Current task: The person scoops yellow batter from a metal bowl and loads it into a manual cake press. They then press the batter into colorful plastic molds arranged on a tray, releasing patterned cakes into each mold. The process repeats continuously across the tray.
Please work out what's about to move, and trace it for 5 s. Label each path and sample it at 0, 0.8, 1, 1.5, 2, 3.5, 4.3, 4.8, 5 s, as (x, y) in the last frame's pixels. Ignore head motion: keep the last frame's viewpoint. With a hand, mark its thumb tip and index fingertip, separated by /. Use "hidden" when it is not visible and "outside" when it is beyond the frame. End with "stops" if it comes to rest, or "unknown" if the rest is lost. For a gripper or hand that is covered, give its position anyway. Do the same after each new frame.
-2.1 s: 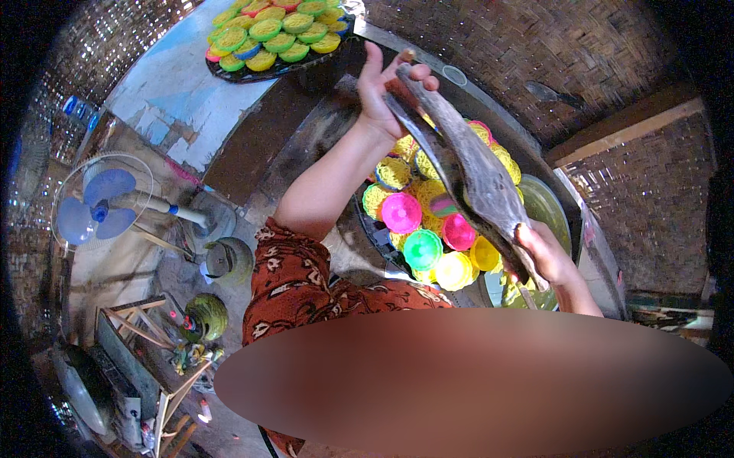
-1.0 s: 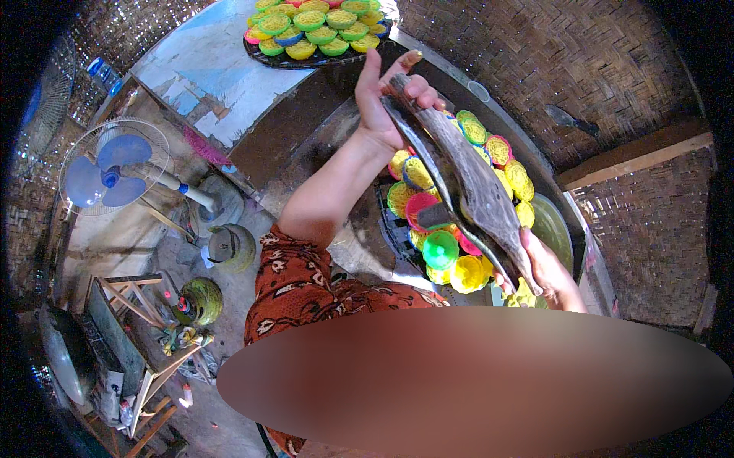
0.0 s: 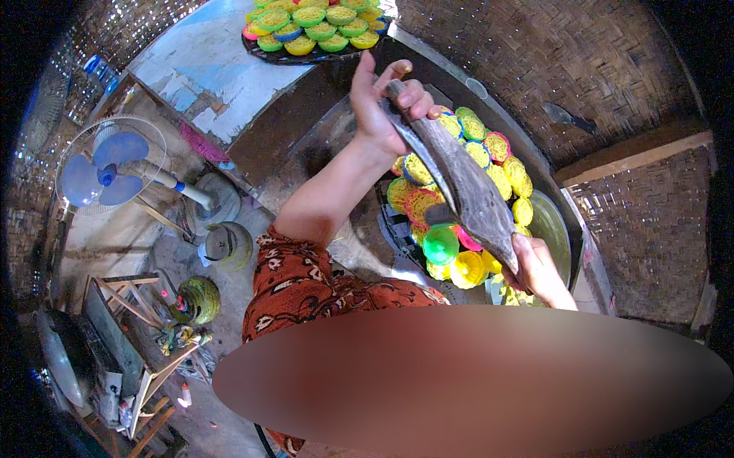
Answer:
wooden press half with white plunger: (473, 192) (487, 180) (489, 182) (558, 194) (611, 244) (442, 97) (315, 32) (255, 70) (247, 80)
wooden press half with gray cylinder: (447, 197) (462, 181) (465, 177) (532, 189) (588, 243) hidden hidden (163, 204) (159, 200)
wooden batter spatula: hidden hidden hidden hidden (563, 320) (495, 290) (503, 295) (522, 263) (517, 245)
left hand: (364, 53)/(407, 68) (439, 144)/(450, 154) (434, 168)/(434, 158) (481, 165)/(482, 155) (571, 228)/(574, 222) (368, 69)/(421, 73) (251, 58)/(300, 27) (188, 104)/(246, 45) (185, 109)/(242, 47)
right hand: (517, 232)/(505, 262) (526, 231)/(511, 251) (528, 232)/(507, 250) (557, 263)/(530, 255) (606, 268)/(609, 236) (489, 271)/(492, 269) (496, 277)/(495, 277) (514, 256)/(513, 250) (506, 238)/(507, 234)

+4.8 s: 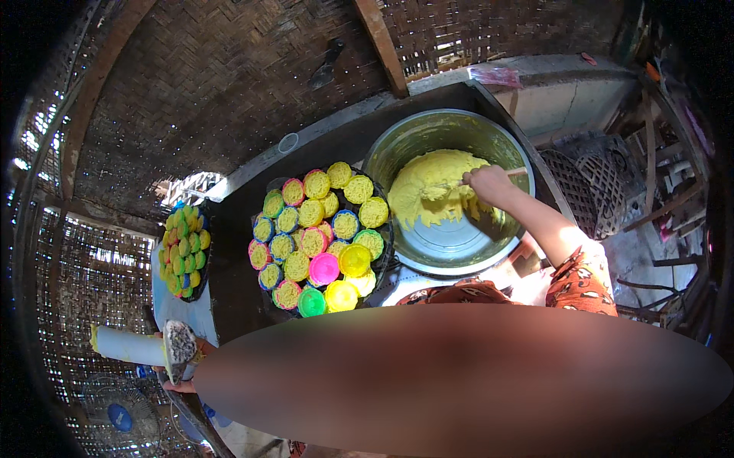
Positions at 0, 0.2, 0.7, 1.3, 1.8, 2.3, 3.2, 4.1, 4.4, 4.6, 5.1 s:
wooden press half with white plunger: (175, 349) (178, 355) (174, 363) (185, 361) (196, 354) (307, 285) (454, 224) (439, 213) (436, 215) (428, 204) (437, 194)
wooden press half with gray cylinder: (201, 421) (197, 421) (193, 415) (184, 405) (190, 409) (199, 368) (468, 168) (444, 153) (445, 154) (434, 146) (406, 120)
wooden batter spatula: (495, 175) (476, 166) (470, 190) (468, 196) (466, 200) (506, 188) (578, 170) (558, 133) (553, 154) (552, 143) (493, 145)
left hand: (173, 384)/(161, 348) (174, 387)/(162, 350) (175, 393)/(161, 352) (168, 387)/(157, 342) (177, 396)/(162, 359) (203, 331)/(187, 300) (486, 167)/(470, 131) (456, 156)/(442, 129) (464, 161)/(444, 133) (444, 150)/(425, 127) (420, 117)/(402, 101)
right hand: (478, 184)/(472, 180) (459, 178)/(456, 174) (451, 204)/(448, 199) (448, 210)/(444, 207) (446, 212)/(443, 210) (512, 202)/(507, 194) (537, 199)/(544, 189) (539, 159)/(550, 142) (510, 171)/(509, 159) (538, 155)/(545, 149) (515, 162)/(513, 154)

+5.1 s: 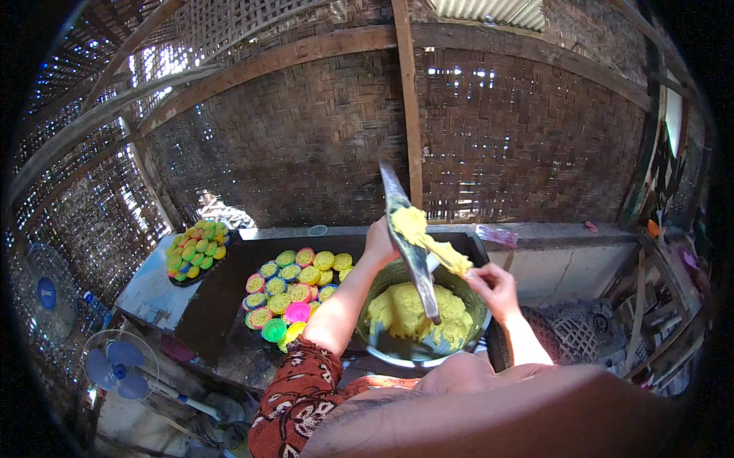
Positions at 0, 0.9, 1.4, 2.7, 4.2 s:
wooden press half with white plunger: (410, 294) (425, 292) (414, 288) (386, 283) (264, 352)
wooden press half with gray cylinder: (407, 235) (407, 238) (392, 231) (302, 232) (161, 333)
wooden batter spatula: (461, 267) (466, 261) (466, 274) (476, 309) (459, 302)
left hand: (416, 235)/(410, 221) (409, 230)/(414, 228) (400, 222)/(404, 222) (323, 246)/(327, 229) (171, 345)/(163, 332)
right hand: (473, 279)/(474, 275) (463, 265)/(470, 258) (470, 278)/(473, 274) (470, 323)/(475, 315) (403, 303)/(382, 299)

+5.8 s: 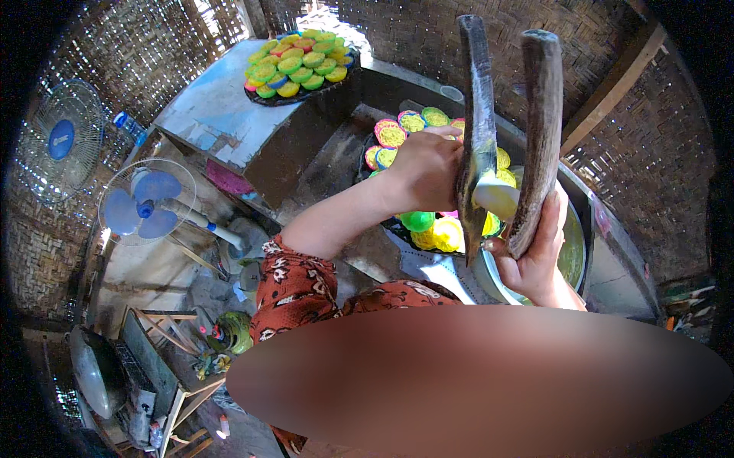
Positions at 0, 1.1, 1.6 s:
wooden press half with white plunger: (537, 155) (501, 183) (467, 180)
wooden press half with gray cylinder: (476, 160) (453, 211) (433, 198)
left hand: (476, 196)/(478, 166) (362, 78)/(419, 60) (331, 84)/(376, 62)
right hand: (490, 242)/(548, 182) (546, 256)/(512, 261) (529, 254)/(514, 262)

